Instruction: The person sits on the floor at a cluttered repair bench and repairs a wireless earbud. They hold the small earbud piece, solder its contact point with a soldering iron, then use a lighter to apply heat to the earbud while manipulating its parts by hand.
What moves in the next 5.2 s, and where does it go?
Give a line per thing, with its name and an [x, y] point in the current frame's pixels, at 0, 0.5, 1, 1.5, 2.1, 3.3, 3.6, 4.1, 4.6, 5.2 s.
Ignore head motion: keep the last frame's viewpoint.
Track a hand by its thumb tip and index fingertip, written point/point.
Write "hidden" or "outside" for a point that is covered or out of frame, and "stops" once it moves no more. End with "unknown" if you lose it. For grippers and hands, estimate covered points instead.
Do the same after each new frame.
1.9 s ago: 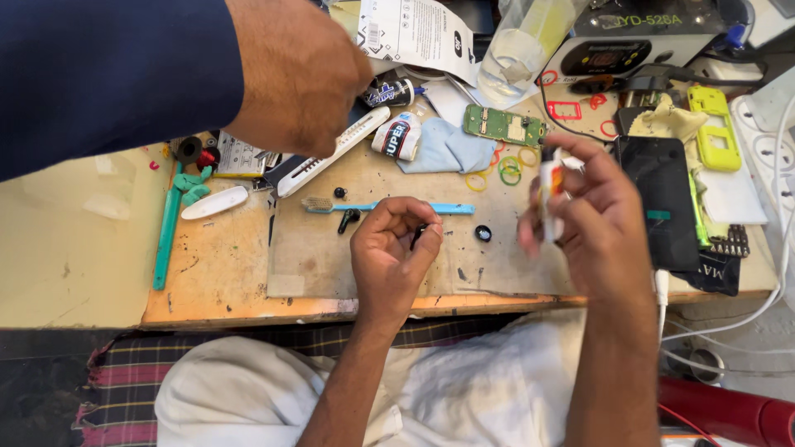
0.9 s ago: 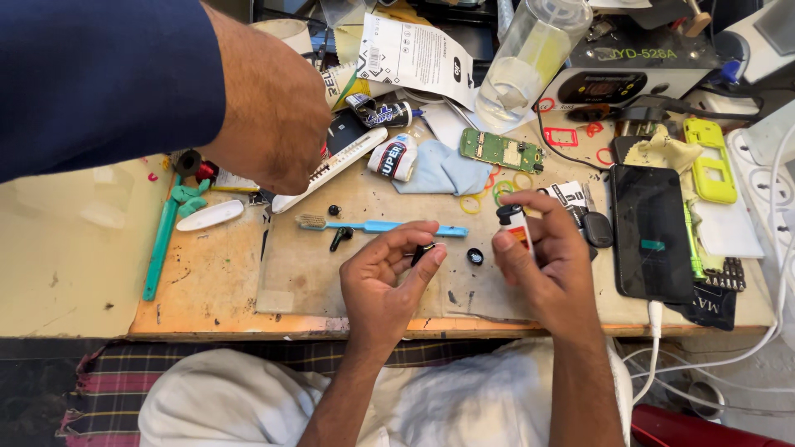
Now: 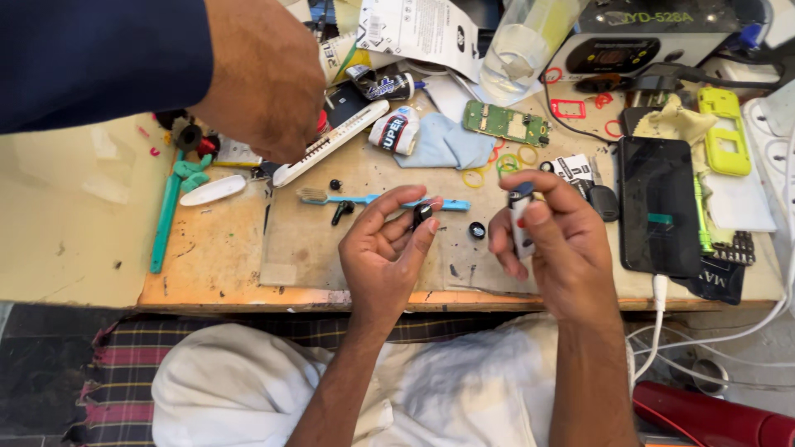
black wireless earbud piece: [424, 214] [430, 217] [432, 218] [435, 218] [437, 217] [439, 218] [440, 217] [440, 217] [441, 215] [447, 208]
white lighter with black top: [522, 221] [487, 242] [479, 244] [480, 239] [476, 235] [476, 237] [477, 239] [474, 237] [476, 234] [543, 174]
left hand: [430, 225]/[417, 193] [441, 227]/[428, 201] [442, 230]/[424, 208] [443, 232]/[423, 219] [444, 231]/[424, 227] [448, 233]/[427, 230] [449, 232]/[428, 227] [447, 232]/[428, 229] [448, 231]/[430, 228] [452, 221]/[438, 221]
right hand: [534, 202]/[505, 181] [490, 218]/[487, 198] [481, 225]/[484, 204] [481, 230]/[494, 217] [477, 227]/[487, 214] [479, 229]/[490, 216] [481, 230]/[492, 220] [476, 228]/[488, 219] [479, 225]/[491, 206] [591, 192]/[592, 135]

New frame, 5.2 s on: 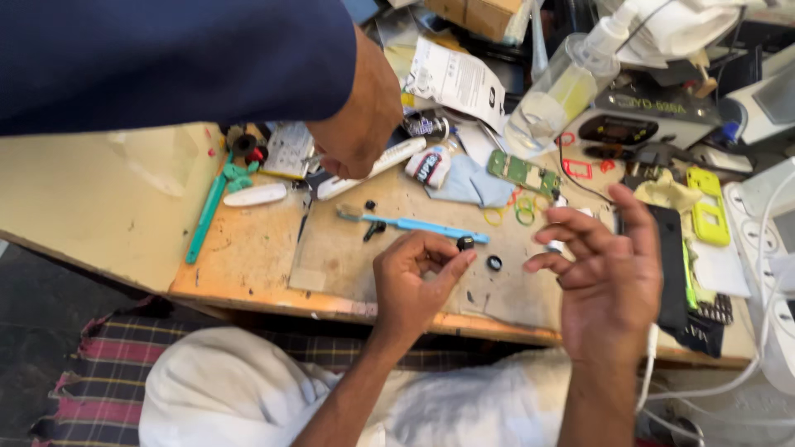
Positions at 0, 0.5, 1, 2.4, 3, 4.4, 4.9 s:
black wireless earbud piece: [465, 243] [463, 248] [468, 253] [468, 269] [468, 277] [457, 261] [461, 256]
white lighter with black top: [558, 223] [558, 223] [558, 223] [558, 223] [558, 223] [601, 269] [591, 258]
left hand: [468, 256]/[455, 254] [468, 262]/[453, 257] [470, 267]/[457, 262] [472, 281]/[466, 254] [474, 286]/[469, 262] [461, 269]/[460, 249] [466, 263]/[465, 246]
right hand: [606, 242]/[607, 196] [490, 248]/[490, 244] [490, 252]/[494, 253] [488, 276]/[487, 261] [492, 282]/[493, 272] [621, 281]/[637, 224] [600, 249]/[603, 227]

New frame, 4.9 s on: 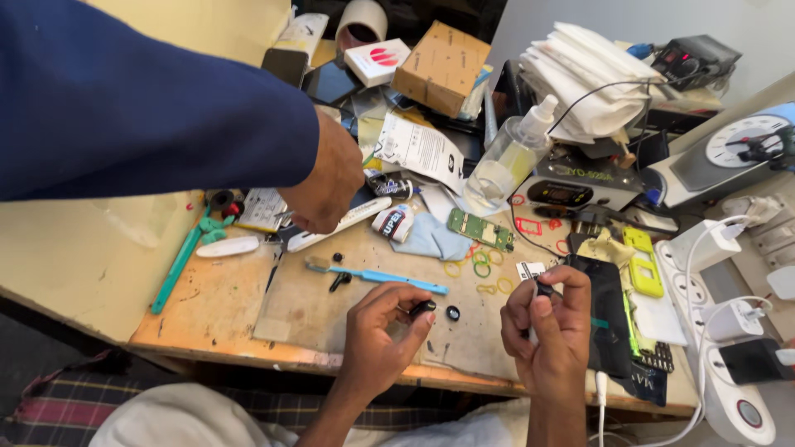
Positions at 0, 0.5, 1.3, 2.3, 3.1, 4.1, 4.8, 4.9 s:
white lighter with black top: [538, 310] [529, 300] [490, 320] [462, 325] [452, 337] [446, 332] stops
left hand: [428, 315]/[427, 298] [426, 315]/[423, 295] [421, 309]/[412, 286] [423, 312]/[411, 303] [421, 310]/[411, 303] [423, 313]/[410, 313] stops
right hand: [544, 302]/[546, 281] [534, 286]/[541, 260] [488, 301]/[494, 282] [454, 315]/[468, 308] [455, 318]/[460, 297] [448, 316]/[457, 304] stops

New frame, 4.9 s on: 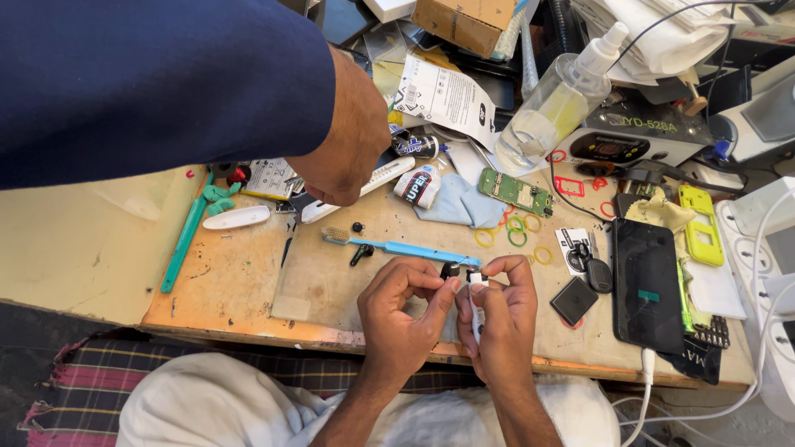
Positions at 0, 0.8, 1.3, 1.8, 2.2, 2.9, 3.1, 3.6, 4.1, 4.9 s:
black wireless earbud piece: [450, 269] [449, 272] [449, 274] [450, 275] [450, 276] [451, 277] [450, 277] [444, 293] [443, 306] [444, 306]
white lighter with black top: [477, 303] [476, 308] [480, 309] [478, 309] [476, 310] [476, 310] [476, 309] [471, 322] [474, 339] [473, 341]
left hand: [453, 284]/[440, 284] [454, 287]/[439, 287] [452, 291]/[437, 291] [454, 291]/[439, 291] [454, 293]/[438, 293] [454, 293]/[439, 293] [451, 293]/[436, 294] [448, 308]/[430, 309] [449, 318]/[427, 322] [448, 319]/[427, 322]
right hand: [477, 285]/[488, 272] [477, 289]/[488, 273] [482, 296]/[493, 281] [479, 296]/[492, 283] [477, 295]/[490, 284] [478, 294]/[491, 283] [477, 295]/[490, 284] [472, 314]/[486, 300] [474, 332]/[492, 320] [474, 333]/[491, 321]

